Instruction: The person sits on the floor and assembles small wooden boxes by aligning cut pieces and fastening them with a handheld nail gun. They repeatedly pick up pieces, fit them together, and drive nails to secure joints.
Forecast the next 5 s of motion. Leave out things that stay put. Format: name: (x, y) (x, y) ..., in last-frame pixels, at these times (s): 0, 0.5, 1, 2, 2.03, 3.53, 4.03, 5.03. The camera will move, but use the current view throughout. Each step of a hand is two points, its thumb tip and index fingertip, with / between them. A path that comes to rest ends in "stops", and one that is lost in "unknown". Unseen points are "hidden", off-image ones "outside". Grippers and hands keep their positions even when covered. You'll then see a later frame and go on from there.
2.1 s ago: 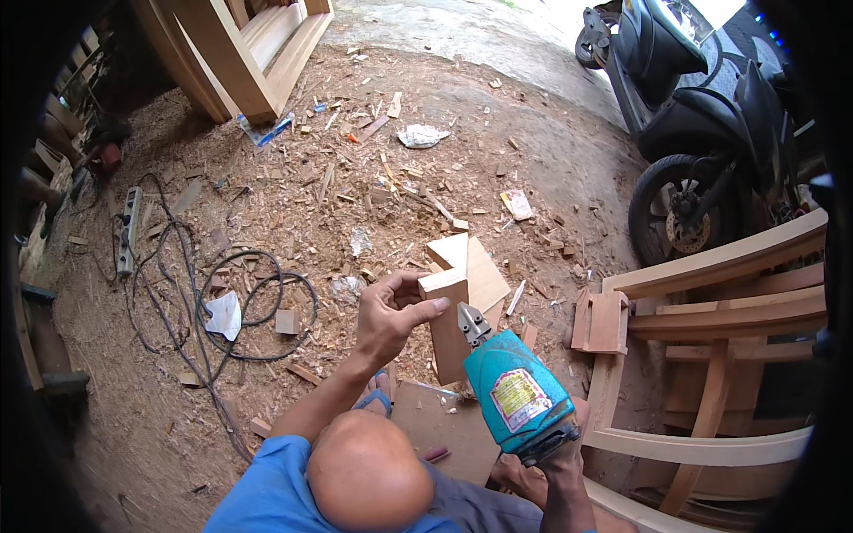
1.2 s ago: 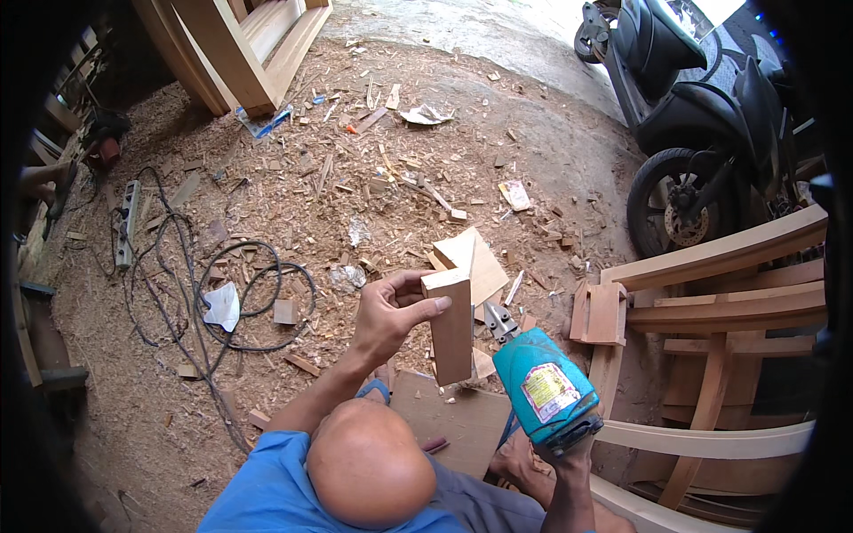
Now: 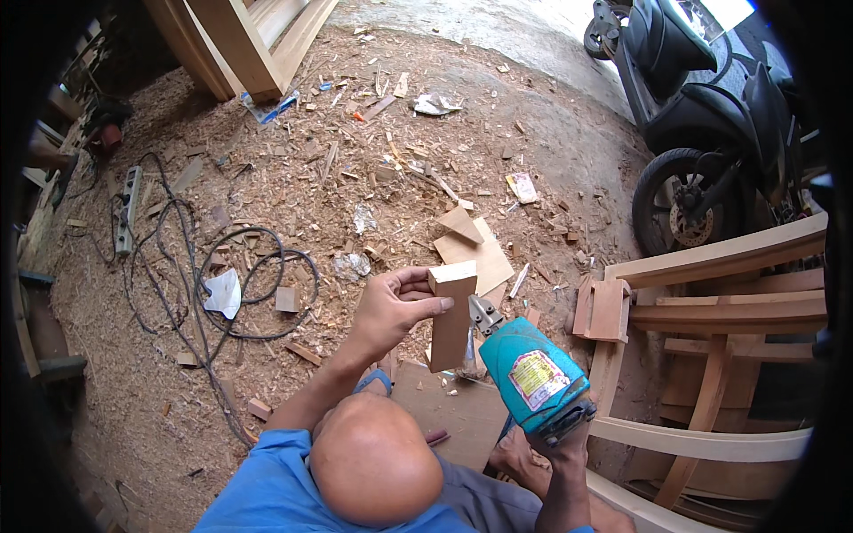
teal nail gun: (532, 373) (573, 333) (558, 359) (566, 376) stops
small wooden box assembly: (452, 313) (395, 287) (368, 288) (351, 313) (358, 311) (417, 328) (416, 318) (360, 246)
thin reddish wooden slat: (532, 318) (532, 318) (532, 318) (545, 338) (543, 338) (486, 339) (474, 333) (443, 282)
left hand: (447, 303)/(441, 273) (392, 288)/(387, 255) (321, 243)/(356, 240) (349, 289)/(361, 293) (358, 288)/(368, 294) (418, 290)/(442, 289) (413, 294)/(432, 281) (413, 280)/(385, 238)
right hand: (512, 408)/(532, 390) (576, 358)/(584, 341) (548, 382)/(560, 367) (526, 330)/(536, 328) (523, 332)/(533, 331) (434, 299)/(442, 287) (435, 288)/(432, 282) (421, 321)/(438, 283)

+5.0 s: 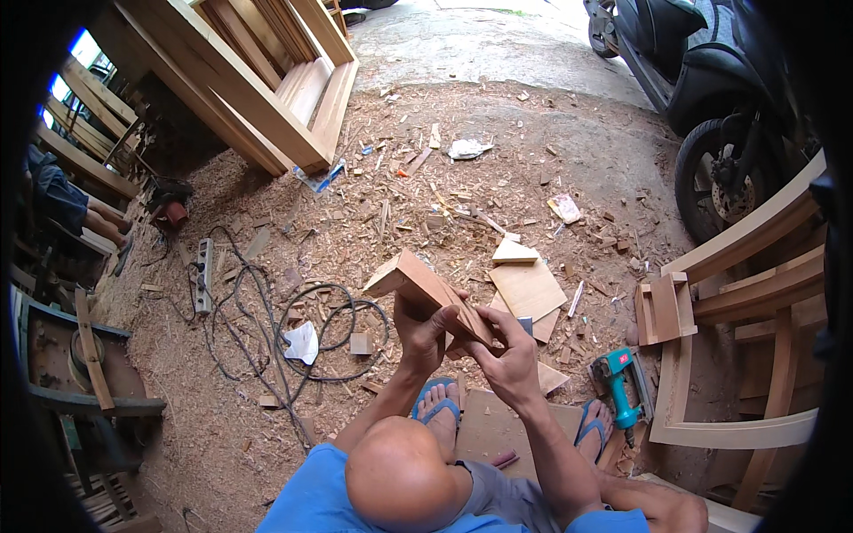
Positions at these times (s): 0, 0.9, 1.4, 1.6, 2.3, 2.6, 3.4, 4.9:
small wooden box assembly: (407, 285) (429, 294) (405, 301) (414, 315) (406, 293) (417, 295) stops
thin reddish wooden slat: (444, 296) (445, 292) (421, 284) (418, 281) (421, 277) (429, 281) stops
left hand: (454, 308)/(429, 277) (447, 295)/(460, 280) (401, 302)/(427, 256) (385, 293)/(426, 253) (411, 294)/(431, 255) (435, 297)/(446, 268) (439, 292)/(465, 265) (431, 300)/(460, 268)
right hand: (470, 345)/(481, 309) (475, 343)/(481, 313) (449, 361)/(483, 293) (438, 365)/(456, 319) (441, 357)/(458, 314) (442, 357)/(465, 307) (438, 353)/(468, 298) (442, 354)/(466, 300)

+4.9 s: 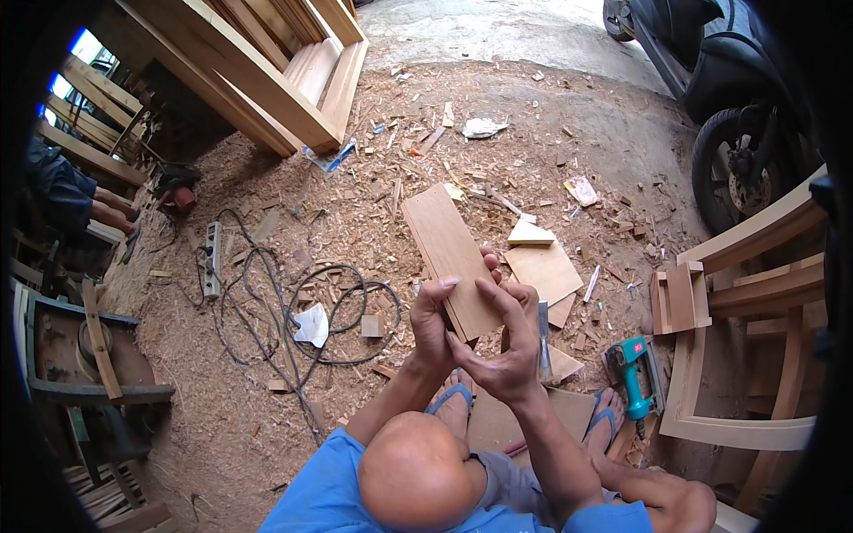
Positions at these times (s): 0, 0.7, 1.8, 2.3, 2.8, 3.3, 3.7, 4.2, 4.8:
small wooden box assembly: (437, 272) (437, 269) (529, 326) (508, 346) (517, 308) (518, 316) (496, 311) (499, 290) (514, 323)
thin reddish wooden slat: (452, 261) (452, 259) (532, 328) (527, 366) (544, 333) (541, 332) (600, 287) (517, 321) (534, 339)
left hand: (447, 282)/(477, 249) (452, 276)/(476, 245) (520, 369)/(526, 288) (520, 358)/(518, 309) (523, 297)/(524, 277) (520, 301)/(529, 282) (486, 275)/(503, 290) (497, 281)/(517, 268) (512, 294)/(535, 285)
right hand: (457, 339)/(484, 282) (456, 338)/(482, 275) (560, 354)/(530, 294) (544, 343)/(544, 268) (553, 306)/(546, 302) (543, 304)/(544, 305) (588, 339)/(592, 325) (539, 335)/(543, 307) (547, 314)/(565, 286)

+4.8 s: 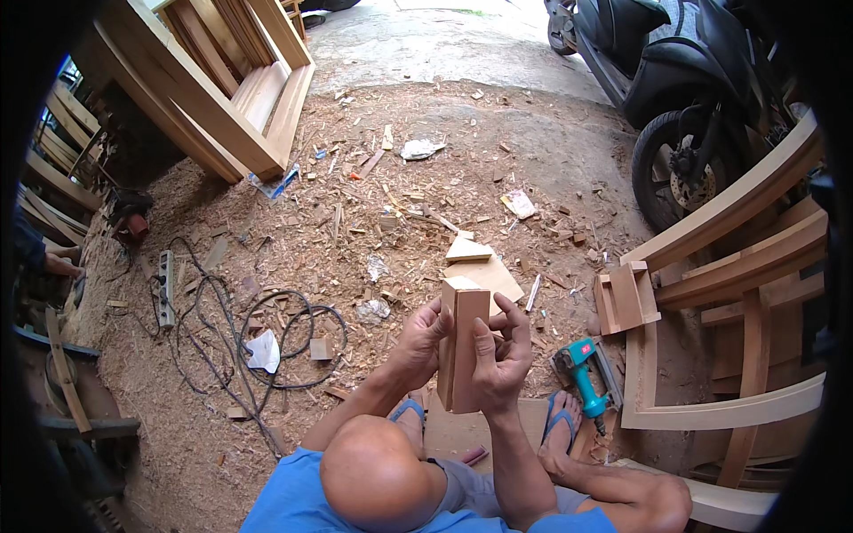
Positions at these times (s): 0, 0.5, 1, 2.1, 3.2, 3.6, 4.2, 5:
teal nail gun: (586, 374) (586, 374) (586, 374) (586, 374) (586, 374) (586, 366) (546, 404) (570, 400)
small wooden box assembly: (449, 336) (450, 333) (452, 335) (453, 335) (429, 324) (427, 317) (431, 297) (431, 303)
thin reddish wooden slat: (469, 349) (466, 350) (468, 352) (468, 353) (442, 342) (451, 343) (452, 326) (453, 326)
left hand: (443, 308)/(468, 298) (444, 312)/(469, 299) (444, 316)/(471, 300) (444, 314)/(475, 302) (445, 339)/(442, 296) (448, 352)/(434, 287) (450, 336)/(438, 255) (453, 332)/(440, 259)
right hand: (479, 325)/(496, 297) (469, 331)/(490, 300) (469, 332)/(492, 302) (469, 332)/(490, 302) (527, 321)/(534, 310) (577, 378)/(594, 360) (537, 422)/(562, 397) (544, 410)/(579, 376)

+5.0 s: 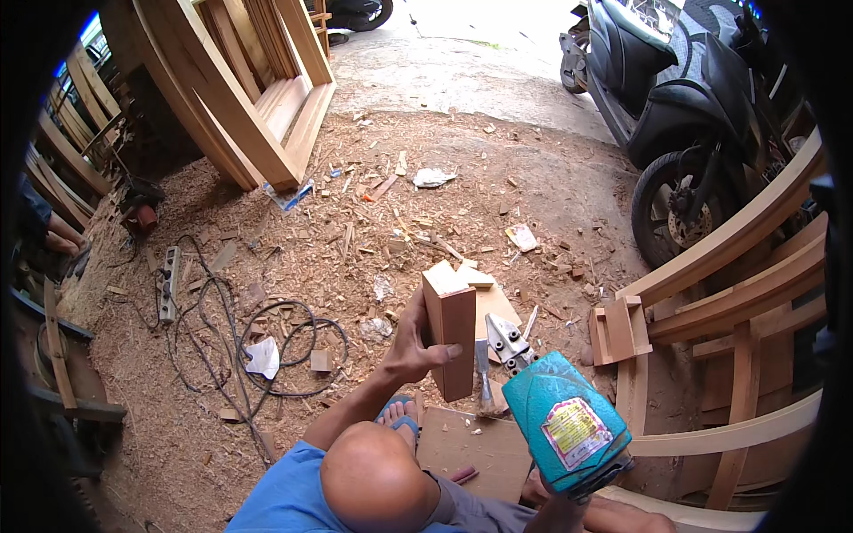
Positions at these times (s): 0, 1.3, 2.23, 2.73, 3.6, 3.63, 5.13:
teal nail gun: (562, 418) (543, 325) (539, 329) (568, 336) (527, 392) (527, 392) (586, 368)
small wooden box assembly: (440, 320) (436, 305) (460, 318) (423, 275) (437, 286) (437, 286) (404, 263)
thin reddish wooden slat: (458, 342) (452, 299) (471, 311) (441, 275) (459, 288) (459, 288) hidden
left hand: (459, 347)/(450, 280) (442, 281)/(429, 269) (471, 295)/(451, 285) (434, 259)/(437, 246) (461, 278)/(454, 246) (461, 277)/(454, 245) (399, 251)/(418, 247)
right hand: (537, 429)/(572, 398) (503, 348)/(524, 327) (505, 350)/(542, 329) (563, 366)/(571, 344) (537, 408)/(541, 394) (537, 407)/(542, 393) (570, 378)/(587, 337)

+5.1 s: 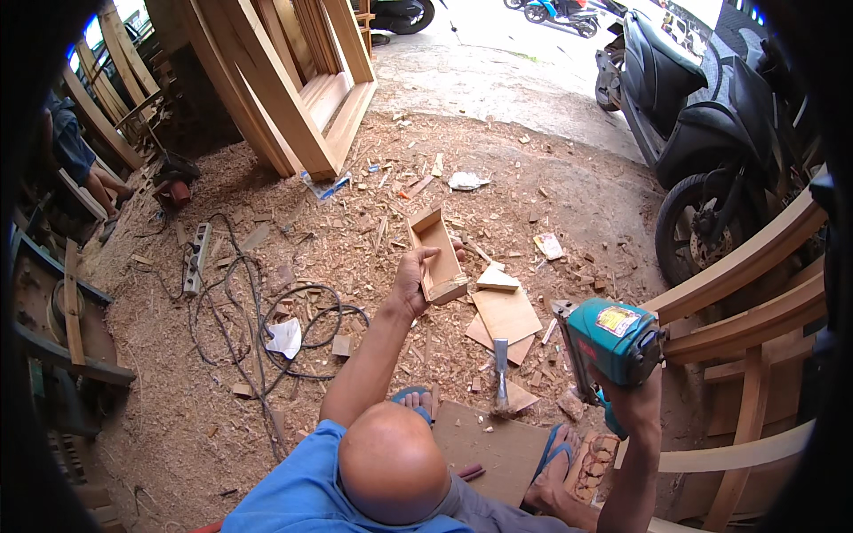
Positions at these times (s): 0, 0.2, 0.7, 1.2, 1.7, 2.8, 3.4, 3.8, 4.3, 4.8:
teal nail gun: (608, 344) (613, 345) (621, 344) (600, 345) (601, 346) (567, 381) (549, 389) (609, 359) (594, 350) (596, 424)
small wooden box assembly: (437, 256) (436, 256) (447, 259) (503, 311) (503, 310) (468, 280) (466, 278) (486, 277) (453, 295) (439, 294)
thin reddish wooden slat: hidden hidden hidden (518, 313) (518, 315) (473, 280) (480, 279) (504, 285) (464, 294) hidden
left hand: (433, 244)/(451, 242) (433, 250)/(457, 246) (448, 257)/(459, 243) (524, 326)/(502, 277) (522, 325)/(499, 278) (480, 266)/(467, 253) (492, 271)/(467, 245) (506, 302)/(478, 259) (459, 280)/(458, 275) (419, 276)/(450, 274)
right hand: (588, 373)/(606, 335) (594, 371)/(613, 342) (599, 368)/(616, 349) (577, 376)/(586, 368) (578, 380)/(588, 375) (550, 419)/(568, 404) (543, 418)/(556, 410) (587, 391)/(596, 381) (599, 374)/(603, 366) (593, 427)/(604, 421)

